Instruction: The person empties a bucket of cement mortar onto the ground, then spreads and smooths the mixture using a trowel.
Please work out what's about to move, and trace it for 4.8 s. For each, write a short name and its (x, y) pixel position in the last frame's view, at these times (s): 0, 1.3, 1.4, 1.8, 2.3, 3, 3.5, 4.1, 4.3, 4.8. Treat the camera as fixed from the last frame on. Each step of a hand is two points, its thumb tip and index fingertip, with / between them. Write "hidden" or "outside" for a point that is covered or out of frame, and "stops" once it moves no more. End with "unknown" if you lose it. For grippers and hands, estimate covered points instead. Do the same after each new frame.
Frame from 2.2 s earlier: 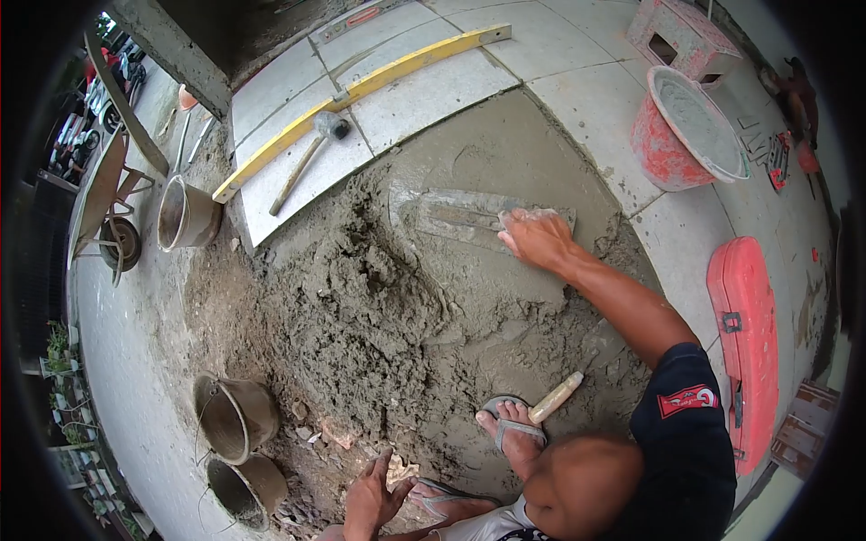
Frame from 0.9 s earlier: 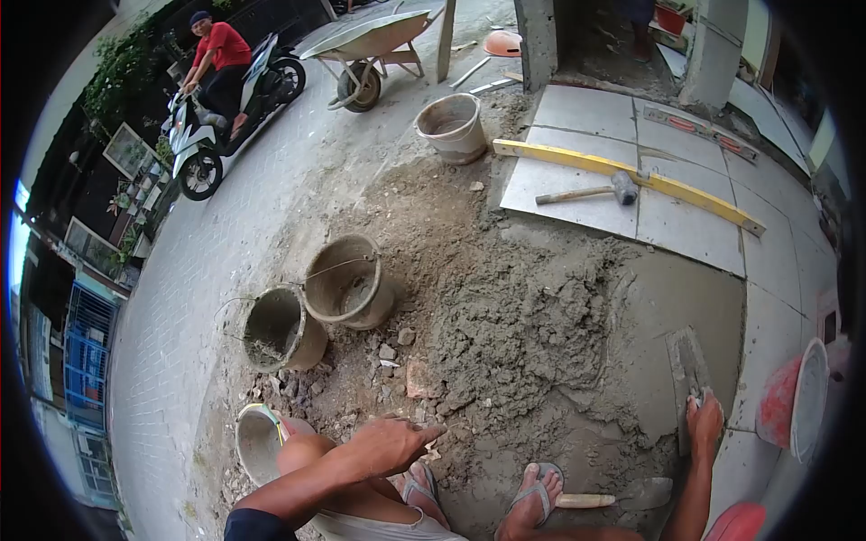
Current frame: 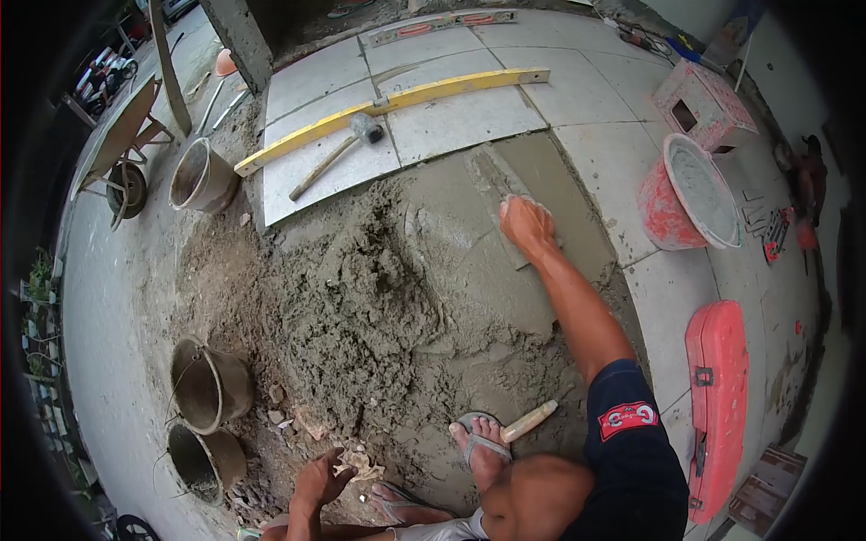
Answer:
rectangular finishing trowel (float): (514, 206) (564, 250) (581, 262) (501, 216) (484, 264) (490, 254) (513, 322) (589, 286) (589, 270) (581, 281)
right hand: (505, 210)/(512, 212) (572, 253)/(582, 245) (581, 268)/(591, 259) (497, 210)/(509, 207) (495, 266)/(498, 252) (502, 255)/(500, 238) (520, 352)/(531, 326) (593, 295)/(603, 287) (595, 270)/(605, 262) (586, 286)/(596, 277)

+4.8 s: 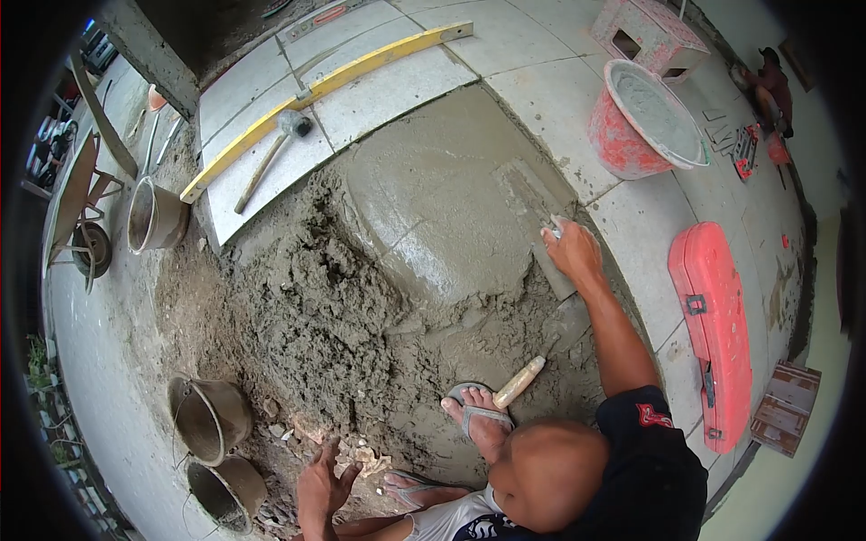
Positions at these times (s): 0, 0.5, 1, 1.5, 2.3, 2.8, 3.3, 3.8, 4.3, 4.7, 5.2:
rectangular finishing trowel (float): (541, 227) (500, 190) (543, 224) (455, 230) (455, 147) (537, 141) (497, 168) (534, 171) (458, 195) (496, 300) (416, 198)
right hand: (547, 232)/(556, 220) (499, 192)/(512, 184) (550, 230)/(561, 218) (468, 239)/(475, 221) (452, 161)/(453, 161) (539, 140)/(547, 137) (506, 180)/(515, 174) (546, 170)/(555, 161) (468, 194)/(471, 177) (520, 307)/(515, 288) (432, 196)/(433, 182)

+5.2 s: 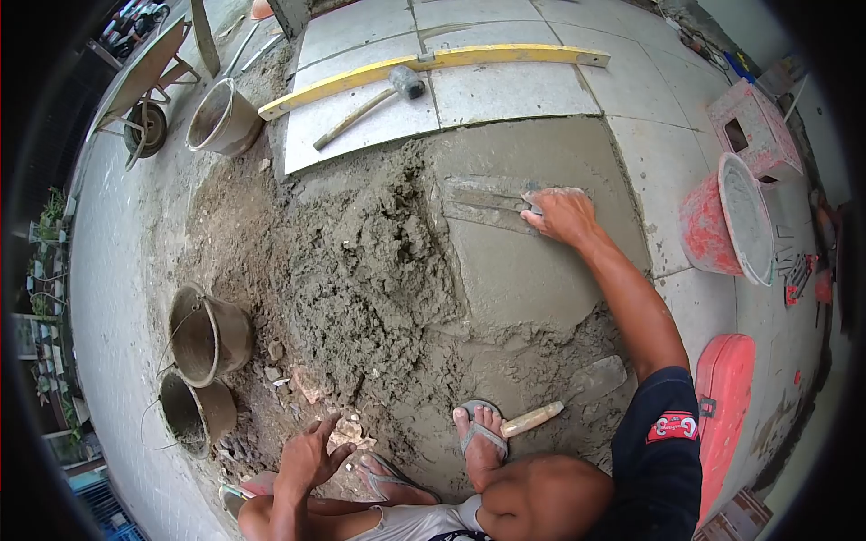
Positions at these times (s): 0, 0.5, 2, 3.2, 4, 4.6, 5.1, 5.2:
rectangular finishing trowel (float): (511, 208) (550, 161) (642, 264) (638, 273) (566, 299) (652, 268) (656, 352) (658, 358)
left hand: (356, 449)/(335, 413) (356, 445)/(336, 413) (355, 442)/(344, 405) (366, 441)/(361, 405) (368, 444)/(355, 405) (367, 442)/(356, 405) (356, 450)/(342, 412) (354, 454)/(340, 416)
right hand: (529, 214)/(533, 200) (551, 170)/(561, 166) (645, 269)/(656, 266) (647, 283)/(659, 277) (576, 318)/(587, 305) (651, 258)/(652, 269) (662, 346)/(662, 359) (662, 353)/(661, 363)

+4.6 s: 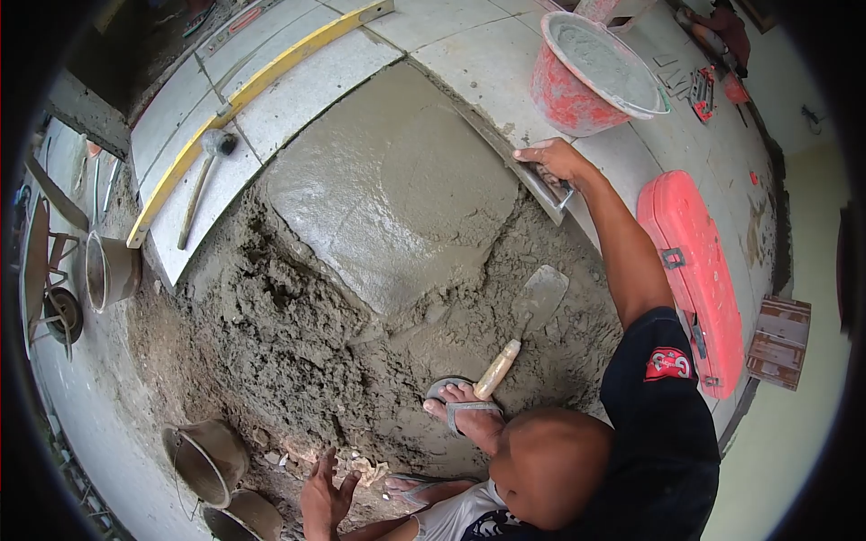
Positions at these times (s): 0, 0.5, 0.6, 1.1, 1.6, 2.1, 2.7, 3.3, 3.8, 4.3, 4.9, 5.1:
rectangular finishing trowel (float): (524, 165) (580, 241) (584, 246) (510, 156) (547, 209) (510, 190) (466, 236) (488, 225) (439, 276) (441, 128) (416, 248) (466, 277)
left hand: (359, 476)/(330, 449) (354, 488)/(323, 462) (357, 491)/(326, 466) (352, 493)/(320, 469) (350, 488)/(317, 460) (350, 492)/(321, 464) (352, 489)/(325, 462) (352, 491)/(324, 465) (356, 491)/(324, 467) (357, 489)/(326, 470) (351, 478)/(321, 460) (349, 486)/(317, 464)
right hand: (516, 156)/(526, 165) (581, 233)/(591, 244) (585, 239)/(592, 248) (511, 151)/(518, 160) (552, 203)/(556, 212) (517, 188)/(531, 181) (481, 249)/(494, 233) (496, 234)/(509, 220) (455, 286)/(460, 264) (442, 121)/(456, 118) (423, 238)/(419, 222) (481, 271)/(476, 247)

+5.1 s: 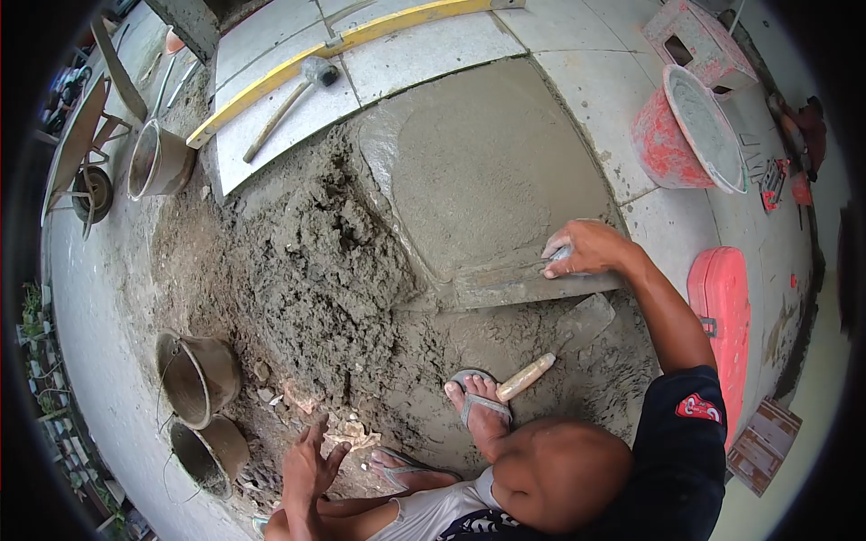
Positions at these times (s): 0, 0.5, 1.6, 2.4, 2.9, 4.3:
rectangular finishing trowel (float): (536, 280) (481, 290) (563, 261) (615, 277) (537, 146) (609, 429)
left hand: (350, 448)/(322, 417) (360, 446)/(336, 409) (371, 468)/(355, 429) (374, 457)/(350, 417) (372, 456)/(347, 418) (369, 447)/(350, 402)
right hand: (554, 279)/(553, 255) (464, 326)/(477, 294) (554, 274)/(565, 262) (614, 281)/(626, 272) (536, 139)/(555, 138) (547, 391)/(560, 389)

